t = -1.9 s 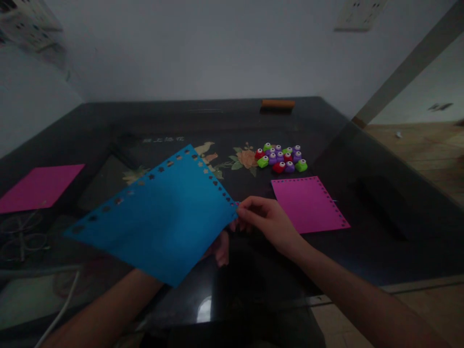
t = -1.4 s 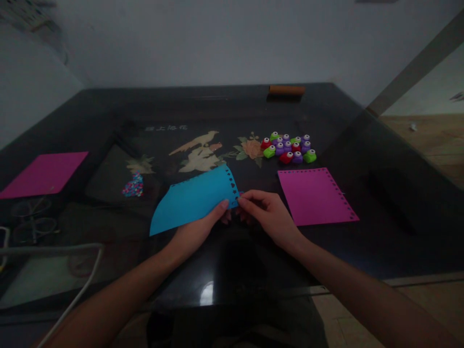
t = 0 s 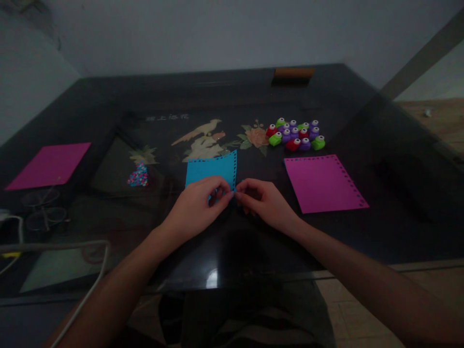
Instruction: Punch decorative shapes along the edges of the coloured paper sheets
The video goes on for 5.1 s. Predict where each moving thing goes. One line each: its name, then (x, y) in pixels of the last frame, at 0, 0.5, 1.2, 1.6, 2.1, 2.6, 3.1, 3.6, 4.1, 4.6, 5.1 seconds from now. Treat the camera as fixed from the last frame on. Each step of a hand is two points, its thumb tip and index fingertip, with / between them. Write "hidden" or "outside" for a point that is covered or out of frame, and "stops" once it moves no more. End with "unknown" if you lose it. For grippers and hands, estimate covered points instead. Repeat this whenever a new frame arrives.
blue punched paper sheet: (212, 171) (214, 172) (215, 172) (215, 174) (214, 177) (211, 183) (204, 182) (225, 146) (285, 132) (265, 139) (252, 135)
left hand: (231, 193)/(229, 197) (231, 194)/(231, 199) (233, 193)/(231, 199) (233, 198)/(232, 203) (234, 199)/(232, 205) (225, 187)/(224, 192) (224, 188)/(224, 193) (236, 191)/(235, 193) (251, 184)/(252, 185) (260, 181)/(257, 191) (243, 170)/(248, 185)
right hand: (234, 195)/(234, 197) (235, 196)/(236, 197) (234, 197)/(237, 196) (235, 202)/(238, 203) (238, 202)/(241, 200) (240, 194)/(241, 198) (233, 182)/(239, 192) (257, 151)/(258, 160) (317, 151)/(315, 158) (301, 159)/(297, 166) (301, 165)/(295, 170)

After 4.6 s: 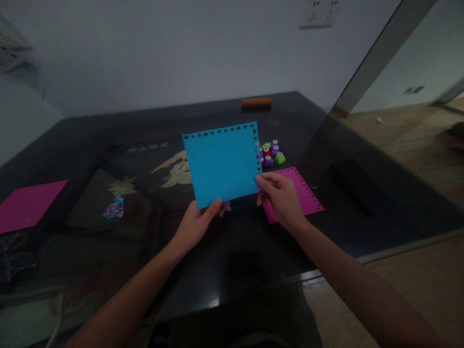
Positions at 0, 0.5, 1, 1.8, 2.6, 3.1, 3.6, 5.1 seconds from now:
blue punched paper sheet: (223, 163) (212, 162) (211, 161) (212, 162) (215, 165) (218, 167) (231, 176) (288, 190)
left hand: (222, 200)/(224, 209) (208, 192)/(215, 205) (208, 192)/(214, 205) (208, 193)/(214, 205) (212, 194)/(218, 209) (213, 195)/(219, 211) (223, 202)/(225, 218) (269, 208)/(264, 193)
right hand: (255, 177)/(255, 183) (255, 182)/(254, 186) (251, 189)/(251, 191) (255, 181)/(254, 191) (252, 183)/(254, 194) (248, 190)/(254, 198) (263, 176)/(264, 175) (308, 185)/(310, 181)

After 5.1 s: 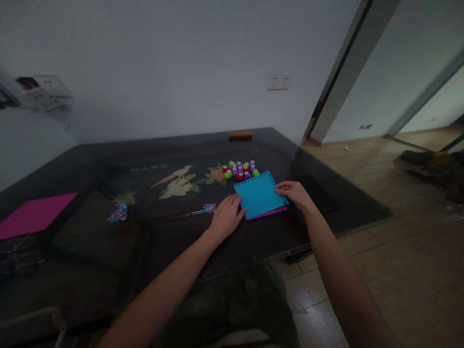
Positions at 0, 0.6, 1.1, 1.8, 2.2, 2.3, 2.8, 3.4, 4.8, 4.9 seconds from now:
left hand: (245, 209)/(242, 198) (247, 211)/(243, 200) (246, 213)/(243, 199) (246, 212)/(244, 198) (210, 191)/(209, 194) (205, 197)/(201, 203) (215, 250)/(206, 256) (215, 249)/(209, 253) (213, 245)/(209, 252) (213, 245)/(209, 252)
right hand: (274, 192)/(276, 189) (273, 193)/(274, 190) (274, 191)/(276, 187) (274, 190)/(276, 189) (267, 175)/(284, 180) (258, 176)/(275, 181) (223, 243)/(226, 240) (218, 244)/(225, 245) (217, 245)/(221, 248) (217, 244)/(221, 248)

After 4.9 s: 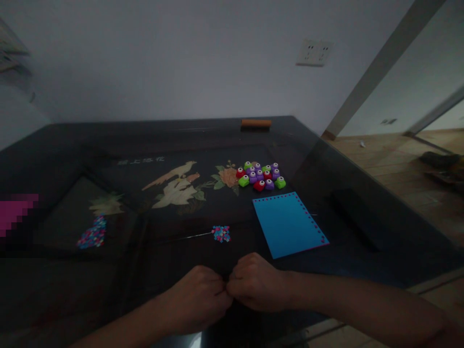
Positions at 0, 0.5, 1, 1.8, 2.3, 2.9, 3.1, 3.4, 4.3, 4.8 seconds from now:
left hand: (227, 299)/(221, 307) (228, 299)/(221, 307) (228, 299)/(220, 307) (228, 299)/(218, 309) (228, 300)/(218, 308) (226, 300)/(219, 306) (227, 300)/(219, 306) (226, 300)/(219, 306) (233, 278)/(229, 286) (307, 273)/(312, 264)
right hand: (232, 293)/(238, 298) (232, 293)/(239, 298) (232, 292)/(239, 298) (233, 291)/(238, 298) (234, 290)/(239, 298) (235, 291)/(240, 299) (235, 290)/(239, 298) (235, 289)/(240, 298) (253, 255)/(266, 267) (301, 185)/(310, 190)

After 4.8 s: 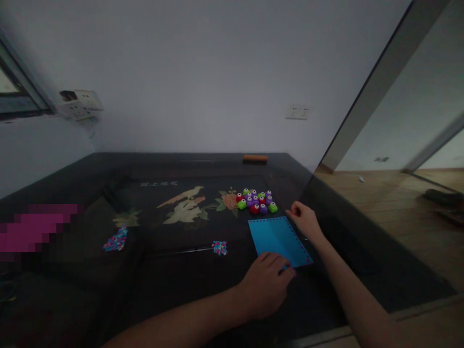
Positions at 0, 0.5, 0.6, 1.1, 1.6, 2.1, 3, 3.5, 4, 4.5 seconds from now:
blue punched paper sheet: (278, 241) (277, 240) (277, 240) (276, 239) (278, 237) (269, 217) (218, 214) (218, 213) (217, 212) (217, 221)
left hand: (290, 283)/(295, 276) (288, 288)/(288, 258) (289, 290)/(287, 258) (290, 291)/(287, 259) (290, 291)/(286, 259) (240, 207)/(233, 192) (206, 213)/(205, 205) (208, 214)/(208, 211) (205, 212)/(206, 212) (207, 219)/(207, 213)
right hand: (288, 209)/(295, 213) (279, 213)/(278, 215) (277, 214)/(277, 216) (272, 213)/(277, 218) (282, 223)/(279, 224) (276, 207)/(275, 208) (229, 209)/(229, 201) (228, 212)/(227, 214) (225, 212)/(224, 211) (228, 222)/(229, 229)

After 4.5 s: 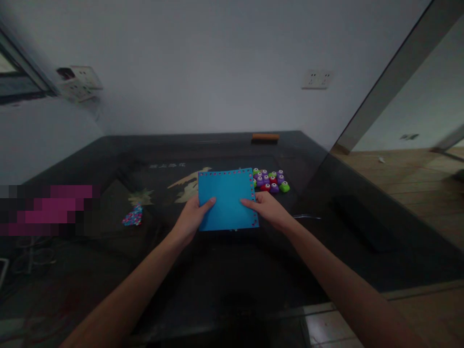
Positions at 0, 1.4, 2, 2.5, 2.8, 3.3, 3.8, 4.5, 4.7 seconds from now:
blue punched paper sheet: (228, 199) (191, 231) (190, 233) stops
left hand: (217, 197)/(217, 192) (188, 207)/(190, 204) (188, 209)/(190, 208) (185, 209)/(189, 207) (185, 209)/(189, 207) (184, 209)/(187, 207) (182, 210)/(186, 207) (190, 203)/(193, 202) (217, 191)/(222, 191)
right hand: (239, 200)/(240, 207) (241, 203)/(239, 216) (239, 207)/(238, 218) (240, 208)/(239, 218) (239, 208)/(239, 218) (239, 208)/(239, 218) (239, 208)/(240, 217) (265, 189)/(263, 193) (273, 188)/(275, 176)

